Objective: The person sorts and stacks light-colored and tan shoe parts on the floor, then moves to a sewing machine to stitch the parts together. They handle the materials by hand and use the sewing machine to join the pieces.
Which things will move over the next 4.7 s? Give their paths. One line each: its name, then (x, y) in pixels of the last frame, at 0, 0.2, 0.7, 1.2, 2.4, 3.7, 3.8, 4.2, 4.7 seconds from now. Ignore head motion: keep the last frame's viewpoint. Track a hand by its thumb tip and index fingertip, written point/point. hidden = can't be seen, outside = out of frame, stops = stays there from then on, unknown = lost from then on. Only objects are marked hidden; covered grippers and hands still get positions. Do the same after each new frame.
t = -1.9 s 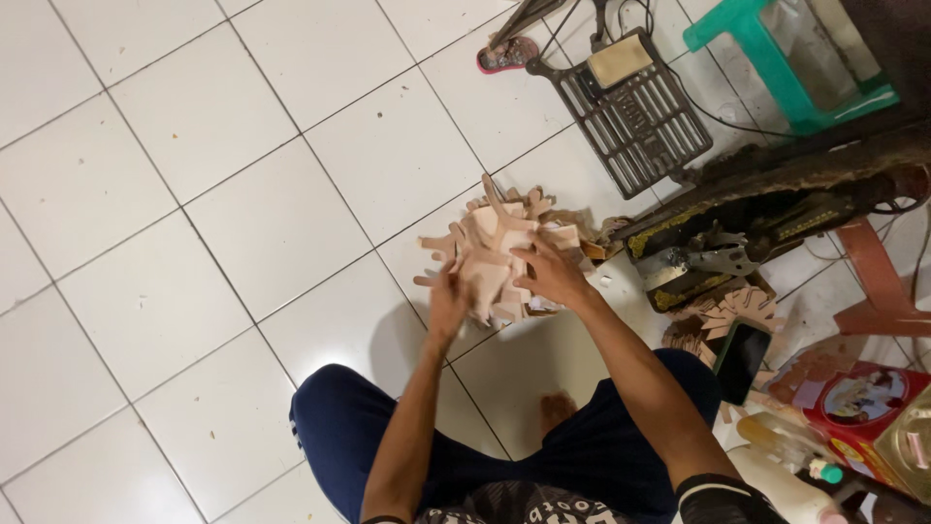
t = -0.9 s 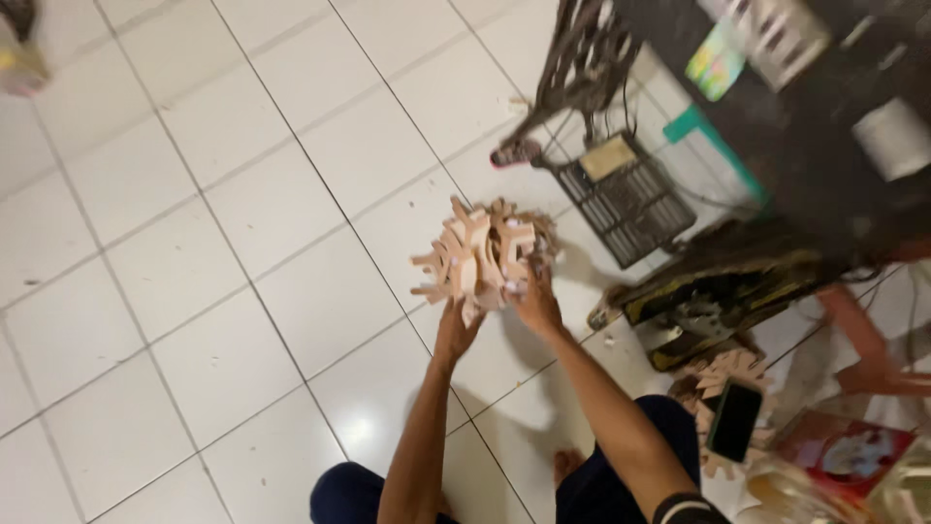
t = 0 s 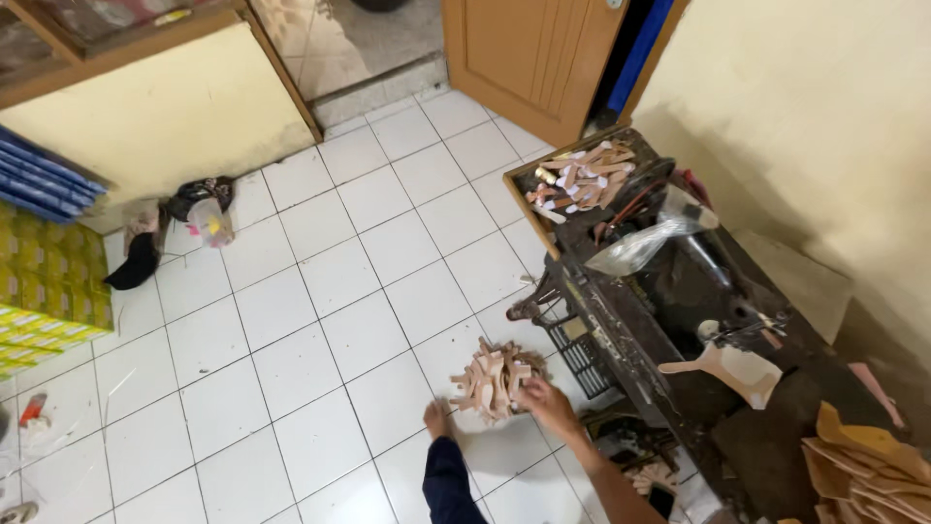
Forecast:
left hand: (450, 445)/(448, 440) (386, 448)/(384, 449) (353, 317)/(353, 318) (390, 229)/(392, 238) (620, 59)/(621, 67) (709, 158)/(706, 169) (706, 166)/(703, 177) (746, 219)/(746, 230) (771, 253)/(766, 252)
right hand: (510, 382)/(517, 371) (504, 338)/(510, 331) (502, 260)/(509, 260) (563, 164)/(559, 168) (639, 79)/(633, 72) (688, 164)/(691, 180) (679, 172)/(683, 187) (719, 230)/(719, 242) (777, 239)/(772, 254)

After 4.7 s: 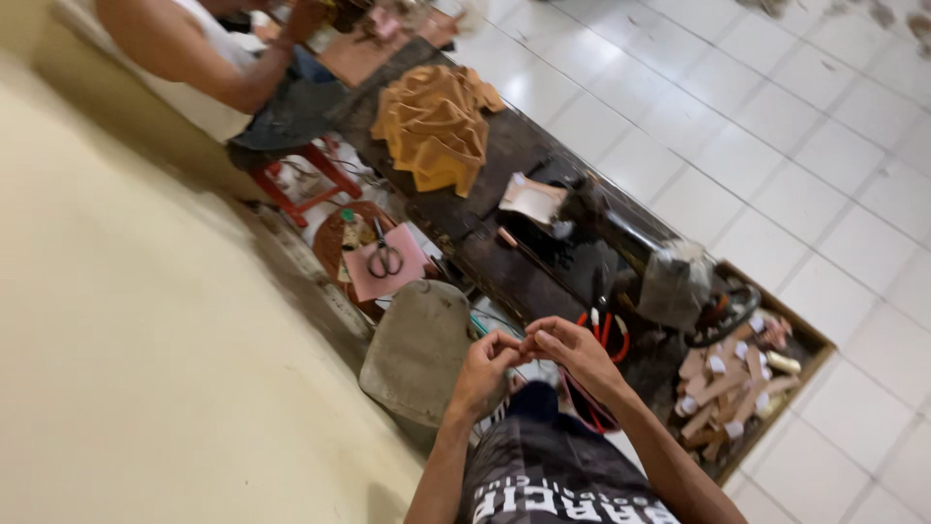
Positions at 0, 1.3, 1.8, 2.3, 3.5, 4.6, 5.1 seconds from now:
tan and white shoe upper with yellow backing: hidden (458, 176) (458, 176) (458, 176) (458, 176) (468, 180) (528, 305)
left hand: (517, 348)/(520, 350) (576, 309)/(578, 284) (544, 284)/(554, 291) (494, 235)/(526, 218) (522, 279)/(526, 281) (464, 178)/(470, 149) (539, 272)/(544, 267)
right hand: (542, 334)/(527, 333) (579, 270)/(576, 306) (548, 295)/(539, 319) (467, 258)/(507, 241) (544, 285)/(556, 289) (548, 277)/(554, 277) (546, 280)/(550, 277)

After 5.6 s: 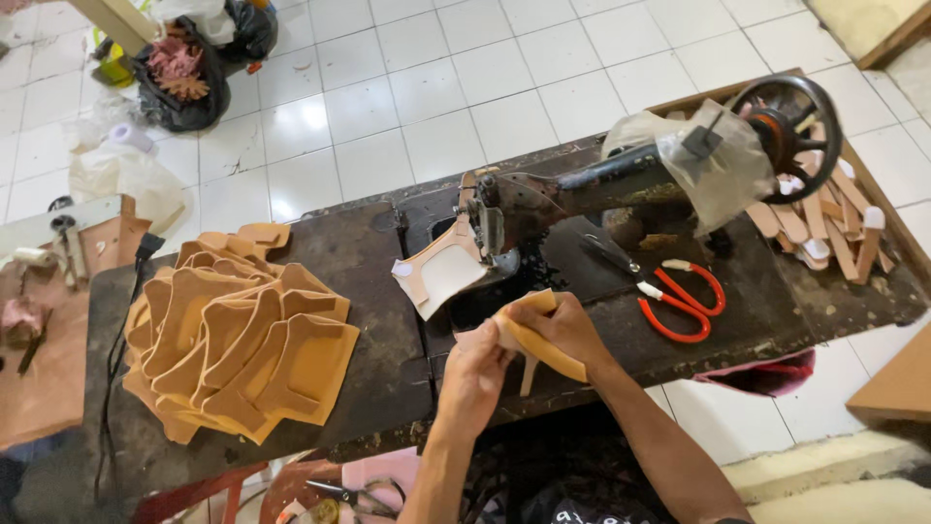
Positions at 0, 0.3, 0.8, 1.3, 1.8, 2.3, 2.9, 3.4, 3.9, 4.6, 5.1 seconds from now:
tan and white shoe upper with strap: (441, 266) (441, 266) (441, 266) (441, 266) (444, 240) stops
tan and white shoe upper with yellow backing: (535, 335) (499, 298) (498, 332) (504, 342) (565, 305) (524, 309) (528, 305) (525, 305) (526, 290) (529, 279) (524, 276)
left hand: (482, 323)/(502, 316) (445, 321)/(456, 303) (504, 298)/(500, 300) (506, 303)/(510, 312) (464, 285)/(453, 268) (489, 301)/(495, 290) (498, 323)/(499, 310) (501, 322)/(497, 311) (496, 308)/(490, 299) (495, 304)/(491, 297) (488, 296)/(487, 286)
right hand: (513, 313)/(510, 312) (535, 307)/(516, 299) (525, 328)/(519, 313) (524, 326)/(506, 321) (556, 302)/(551, 287) (517, 295)/(516, 280) (517, 296)/(516, 269) (511, 301)/(512, 281) (507, 225)/(503, 166) (500, 228)/(492, 194) (523, 252)/(523, 258)

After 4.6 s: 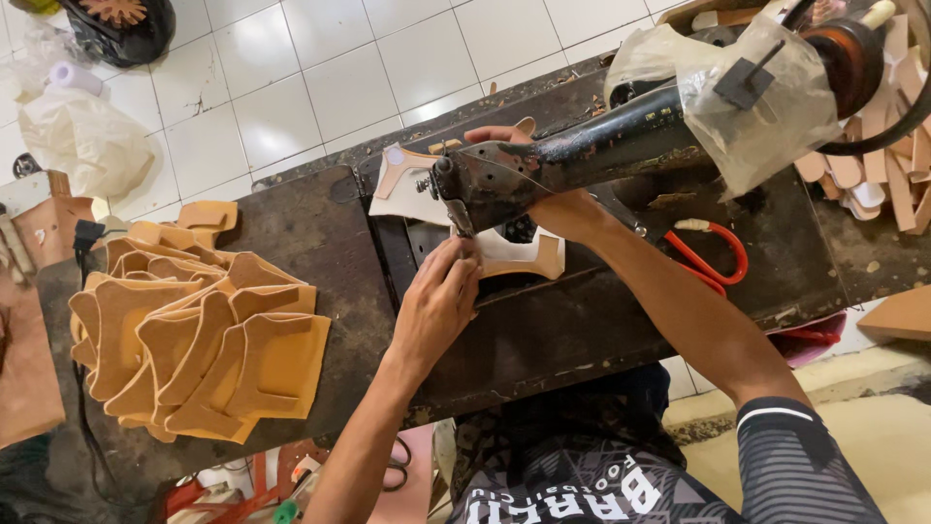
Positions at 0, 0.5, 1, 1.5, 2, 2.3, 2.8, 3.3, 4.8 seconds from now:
tan and white shoe upper with strap: (409, 186) (409, 186) (411, 173) (436, 133) (432, 154) (390, 149) outside hidden hidden
tan and white shoe upper with yellow backing: (512, 253) (507, 249) (505, 247) (505, 247) (505, 247) (505, 247) (505, 247) (505, 247) (509, 224)
red-handled scissors: (698, 250) (698, 250) (672, 257) (582, 273) (577, 253) (613, 241) (614, 239) (663, 257) (684, 264)
left hand: (479, 271)/(474, 265) (471, 262)/(468, 251) (441, 215)/(436, 201) (444, 163)/(444, 132) (409, 141)/(420, 125) (361, 112)/(367, 107) outside/(379, 17) (449, 243)/(430, 226) (484, 247)/(491, 215)
right hand: (479, 182)/(467, 138) (513, 200)/(514, 205) (669, 273)/(674, 230) (545, 285)/(585, 251) (544, 265)/(572, 239) (587, 238)/(612, 202) (588, 236)/(617, 195) (653, 261)/(671, 218) (511, 237)/(514, 218)

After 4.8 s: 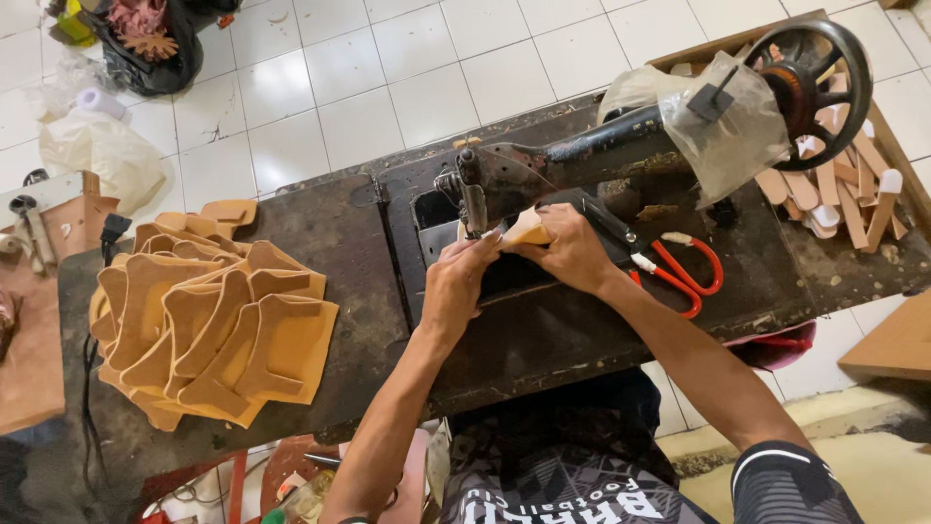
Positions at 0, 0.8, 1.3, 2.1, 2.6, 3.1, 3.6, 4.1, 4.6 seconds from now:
tan and white shoe upper with yellow backing: (512, 233) (510, 237) (501, 247) (507, 248) (512, 259) (503, 263) (503, 252) (495, 255) (494, 260)
left hand: (487, 259)/(495, 229) (513, 258)/(510, 245) (516, 278)/(516, 257) (510, 282)/(511, 260) (501, 284)/(498, 267) (481, 282)/(479, 266) (481, 267)/(476, 251) (486, 286)/(491, 266) (491, 300)/(491, 280)
right hand: (512, 250)/(515, 233) (515, 257)/(525, 235) (529, 219)/(531, 221) (534, 222)/(520, 219) (541, 221)/(513, 217) (526, 216)/(513, 214) (512, 292)/(521, 256) (518, 289)/(508, 273) (525, 300)/(524, 289)

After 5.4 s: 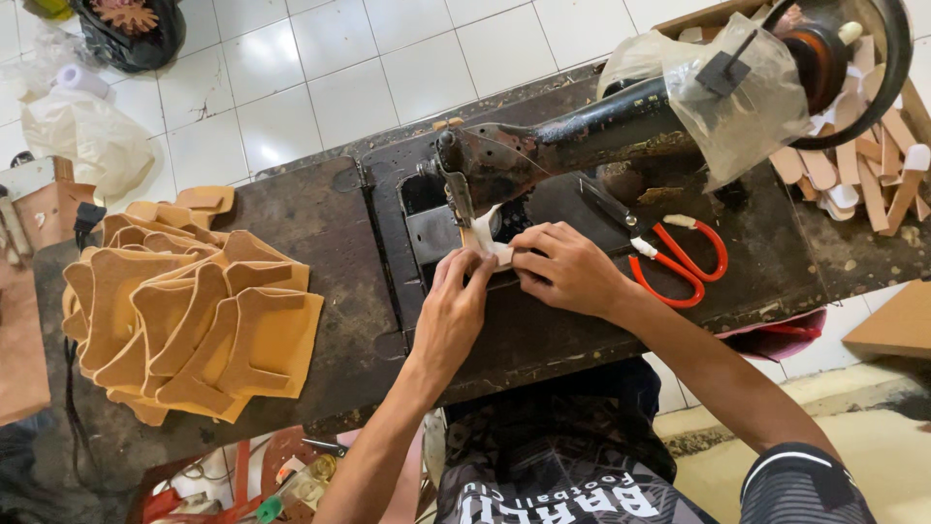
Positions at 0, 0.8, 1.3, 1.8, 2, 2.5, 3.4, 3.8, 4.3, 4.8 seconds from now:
tan and white shoe upper with yellow backing: (484, 240) (483, 237) (495, 222) (498, 218) (482, 229) (469, 230) (428, 254) (418, 237) (407, 200) (402, 201)
left hand: (477, 286)/(490, 256) (460, 268)/(475, 238) (457, 254)/(464, 239) (463, 242)/(445, 213) (462, 241)/(447, 207) (459, 232)/(457, 203) (479, 259)/(458, 247) (470, 249)/(445, 232) (449, 239)/(440, 231) (442, 237)/(441, 232)
right hand: (520, 276)/(517, 262) (517, 269)/(504, 252) (508, 285)/(486, 266) (498, 286)/(475, 265) (495, 236)/(492, 222) (495, 192)/(489, 198) (490, 201)/(477, 191) (491, 205)/(478, 190) (490, 205)/(475, 191) (492, 204)/(484, 212)

